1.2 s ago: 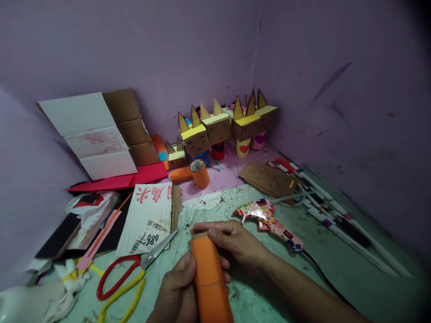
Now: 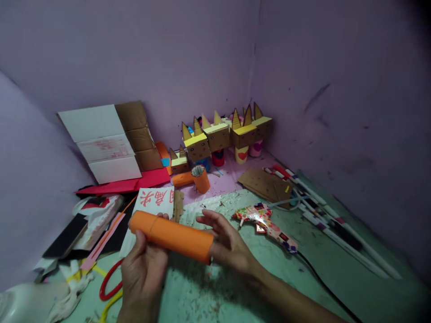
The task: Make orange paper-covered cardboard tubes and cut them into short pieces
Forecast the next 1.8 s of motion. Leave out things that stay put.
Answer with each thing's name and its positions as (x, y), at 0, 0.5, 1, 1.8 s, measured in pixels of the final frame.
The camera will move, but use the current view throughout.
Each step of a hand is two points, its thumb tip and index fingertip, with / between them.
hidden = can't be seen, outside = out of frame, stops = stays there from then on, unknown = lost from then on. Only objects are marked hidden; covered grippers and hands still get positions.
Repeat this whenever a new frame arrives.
long orange cardboard tube: (172, 237) (184, 232) (196, 260) (203, 247)
left hand: (146, 232)/(151, 215) (157, 231)/(154, 213) (175, 230)/(180, 224) (211, 266)/(203, 214)
right hand: (211, 246)/(203, 214) (204, 249)/(205, 229) (211, 228)/(210, 224) (214, 241)/(208, 223)

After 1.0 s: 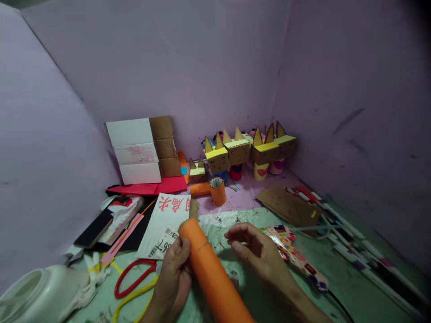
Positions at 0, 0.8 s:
long orange cardboard tube: (211, 274) (220, 261)
left hand: (193, 238)/(196, 233) (228, 283)/(220, 227)
right hand: (230, 241)/(228, 238) (233, 255)/(225, 237)

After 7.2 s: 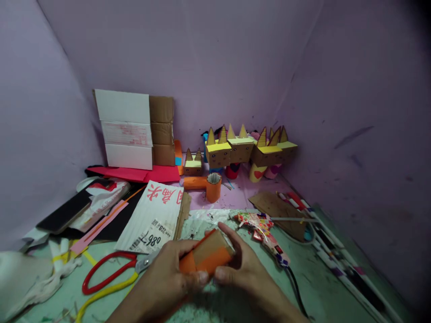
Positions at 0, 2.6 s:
right hand: (222, 273)/(218, 223) (225, 281)/(222, 225)

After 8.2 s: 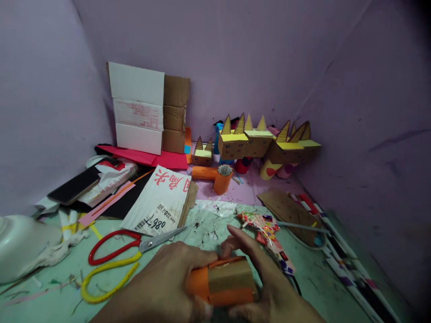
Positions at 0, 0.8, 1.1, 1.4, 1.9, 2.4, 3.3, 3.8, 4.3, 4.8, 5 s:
long orange cardboard tube: (202, 284) (203, 291) (203, 292) (203, 286) (205, 279) (199, 276) (239, 253) (227, 258) (227, 239) (199, 245) (211, 244)
left hand: (216, 311)/(216, 295) outside/(212, 301) (212, 321)/(216, 303) (210, 300)/(216, 285) (213, 301)/(221, 263) (220, 291)/(229, 276) (244, 302)/(235, 254) (222, 253)/(236, 271) unknown
right hand: outside/(229, 231) outside/(230, 237) outside/(233, 235) (237, 306)/(236, 225) (237, 311)/(237, 226) (231, 301)/(234, 221) (273, 251)/(237, 222) (272, 241)/(294, 213) (238, 275)/(252, 215) (238, 282)/(239, 217) (250, 251)/(251, 217)

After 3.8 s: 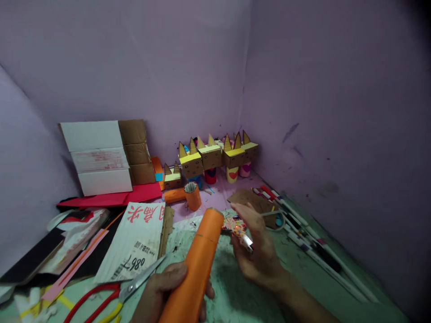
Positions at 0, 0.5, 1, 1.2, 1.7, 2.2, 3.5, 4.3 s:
long orange cardboard tube: (196, 271) (195, 253) (166, 268) (179, 263) (180, 263) (184, 274) (176, 282) (175, 262)
right hand: (232, 240)/(233, 210) (211, 283)/(210, 223) (209, 289)/(204, 228) (216, 256)/(214, 224) (206, 275)/(202, 244) (150, 295)/(165, 245) (144, 293)/(158, 263) (190, 275)/(182, 273)

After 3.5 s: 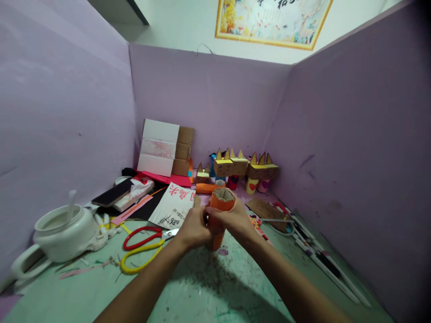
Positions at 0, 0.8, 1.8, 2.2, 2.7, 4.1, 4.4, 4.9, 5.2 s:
long orange cardboard tube: (219, 219) (210, 219) (217, 214) (213, 218) (211, 214) (217, 222) (217, 221) (198, 163) (206, 170)
left hand: (219, 229)/(218, 222) (207, 207)/(205, 211) (215, 208)/(211, 212) (218, 215)/(213, 216) (212, 210)/(207, 213) (223, 219)/(218, 214) (224, 219)/(218, 216) (192, 173)/(194, 167) (198, 174)/(205, 168)
right hand: (207, 211)/(213, 202) (224, 224)/(214, 228) (221, 237)/(217, 231) (218, 243)/(214, 236) (225, 241)/(208, 231) (221, 242)/(217, 241) (220, 241)/(218, 242) (234, 215)/(229, 213) (239, 212)/(236, 211)

